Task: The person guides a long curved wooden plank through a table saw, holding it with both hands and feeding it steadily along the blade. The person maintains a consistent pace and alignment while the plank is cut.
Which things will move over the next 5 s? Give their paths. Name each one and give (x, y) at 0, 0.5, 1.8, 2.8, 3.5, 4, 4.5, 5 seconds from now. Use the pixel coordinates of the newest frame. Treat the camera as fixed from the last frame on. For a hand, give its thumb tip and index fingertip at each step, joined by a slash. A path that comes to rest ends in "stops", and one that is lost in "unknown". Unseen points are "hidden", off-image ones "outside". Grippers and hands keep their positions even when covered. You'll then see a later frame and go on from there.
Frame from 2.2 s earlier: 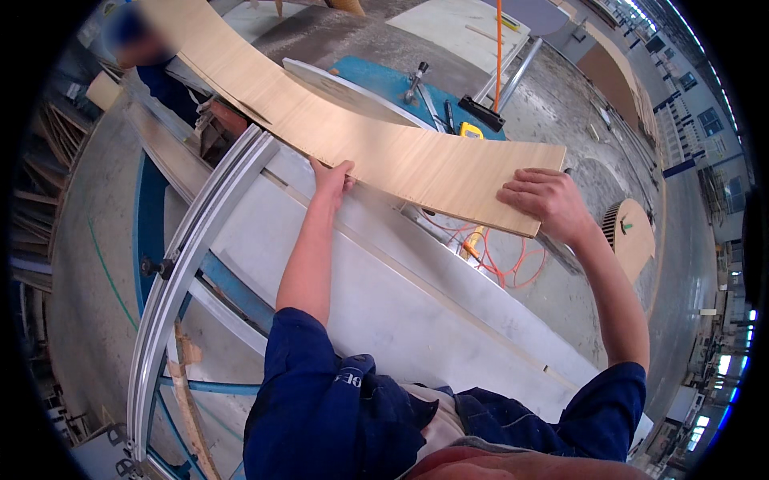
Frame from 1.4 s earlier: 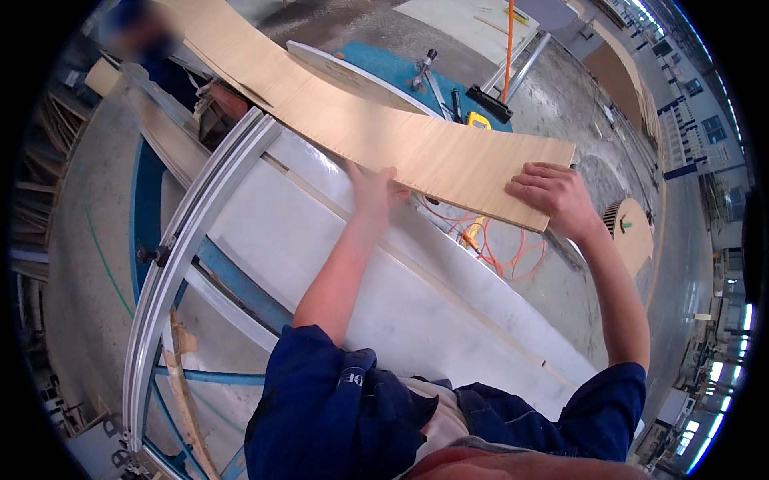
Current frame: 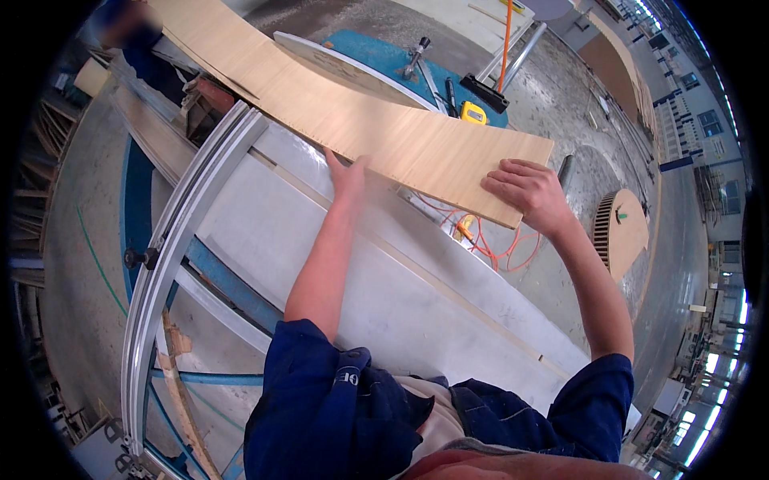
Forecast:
long curved wooden plank: (318, 108) (313, 108) (307, 106) (303, 100) (259, 70) (245, 54) (275, 78) (272, 77)
left hand: (362, 159)/(325, 148) (359, 156)/(322, 146) (348, 149)/(310, 140) (338, 145)/(307, 133) (342, 143)/(307, 137) (343, 144)/(320, 146) (364, 154)/(323, 148) (369, 155)/(332, 145)
right hand: (503, 196)/(491, 180) (494, 194)/(481, 178) (473, 188)/(459, 172) (462, 181)/(451, 167) stops

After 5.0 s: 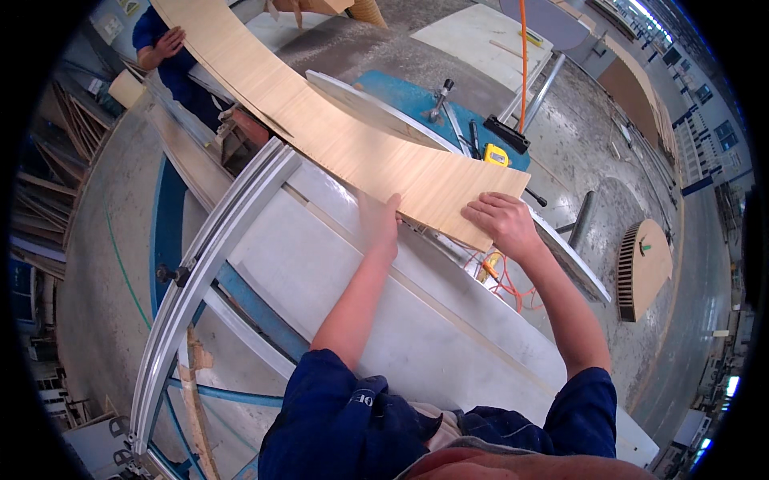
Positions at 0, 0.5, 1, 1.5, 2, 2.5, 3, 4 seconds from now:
long curved wooden plank: (306, 116) (309, 118) (304, 116) (301, 113) (298, 108) stops
left hand: (398, 195)/(363, 184) (402, 198)/(362, 190) (400, 197)/(360, 190) (396, 196)/(356, 187) (391, 195)/(354, 185) (387, 192)/(348, 184) (377, 191)/(341, 180) (375, 185)/(337, 175)
right hand: (480, 223)/(471, 210) (481, 221)/(471, 209) (476, 221)/(467, 208) (471, 221)/(462, 209) (467, 219)/(458, 206) (462, 219)/(452, 205) (455, 215)/(447, 203) (447, 211)/(437, 198)

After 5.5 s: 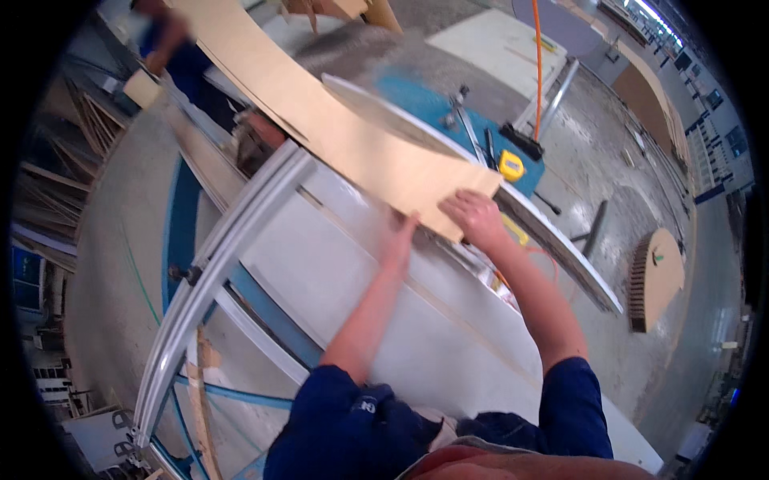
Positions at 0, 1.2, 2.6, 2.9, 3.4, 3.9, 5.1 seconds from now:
long curved wooden plank: (294, 98) (270, 70) (302, 98) (280, 85) (295, 88) stops
left hand: (414, 212)/(395, 196) (425, 211)/(387, 203) (413, 205)/(378, 199) (409, 203)/(374, 194) (407, 201)/(374, 193) (400, 199)/(367, 189) (390, 191)/(358, 181)
right hand: (454, 217)/(446, 205) (446, 215)/(439, 203) (432, 207)/(424, 193) (430, 206)/(421, 192) (426, 203)/(419, 190) (421, 200)/(415, 188) (410, 191)/(403, 181)

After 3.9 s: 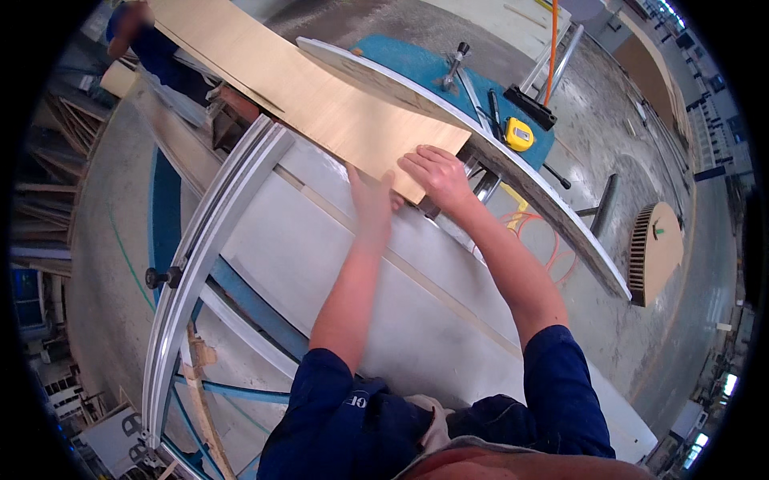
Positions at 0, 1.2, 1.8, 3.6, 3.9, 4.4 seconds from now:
long curved wooden plank: (267, 62) (263, 62) (262, 61) (276, 79) stops
left hand: (391, 173)/(353, 162) (379, 165)/(343, 153) (374, 161)/(338, 150) (398, 182)/(366, 171) (393, 177)/(364, 171) (387, 172)/(359, 166)
right hand: (416, 175)/(408, 161) (403, 164)/(394, 153) (398, 162)/(388, 151) (404, 140)/(385, 129) (398, 136)/(381, 124) (391, 132)/(376, 121)

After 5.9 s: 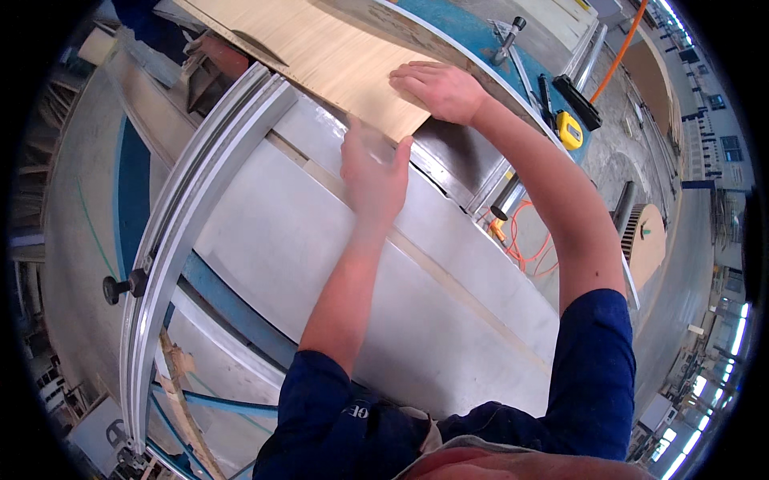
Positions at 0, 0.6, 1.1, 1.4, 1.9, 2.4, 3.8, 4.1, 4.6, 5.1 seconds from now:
long curved wooden plank: (279, 19) (284, 25) (285, 27) (286, 24) (286, 27) (281, 20) (262, 12) (255, 10) (254, 15) (250, 15)
left hand: (408, 142)/(375, 140) (408, 142)/(360, 120) (405, 143)/(366, 128) (404, 140)/(369, 131) (402, 141)/(367, 133) (396, 133)/(356, 117) (371, 118)/(341, 117) (368, 116)/(340, 116) (365, 108)/(334, 111) (346, 113)/(316, 100)
right hand: (418, 94)/(397, 78) (415, 93)/(397, 78) (412, 94)/(396, 78) (411, 93)/(396, 77) (413, 91)/(391, 78) (409, 85)/(386, 71) (385, 76)/(367, 62) (413, 79)/(394, 66) (405, 76)/(395, 67) (396, 74)/(392, 67)

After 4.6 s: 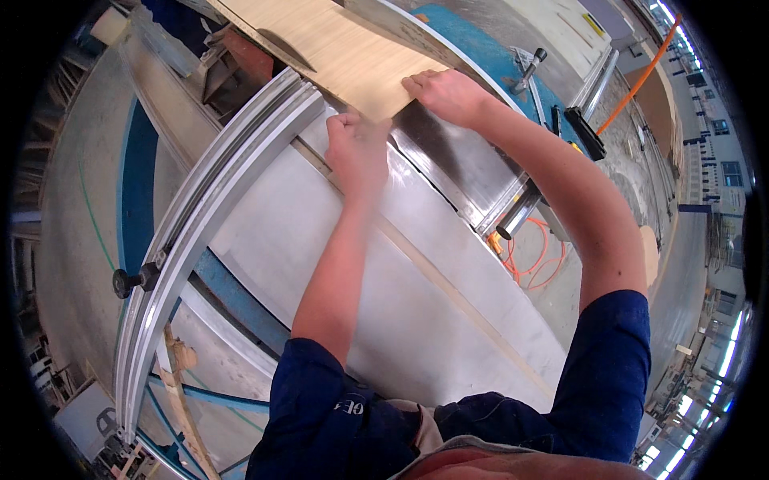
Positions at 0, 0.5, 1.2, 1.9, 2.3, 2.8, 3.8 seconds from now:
left hand: (386, 123)/(357, 124) (371, 128)/(343, 113) (227, 145)/(203, 155) stops
right hand: (425, 95)/(417, 85) (418, 92)/(414, 85) (421, 91)/(407, 79) (421, 92)/(405, 79) (420, 91)/(403, 78) (418, 89)/(403, 77) (416, 84)/(395, 71)

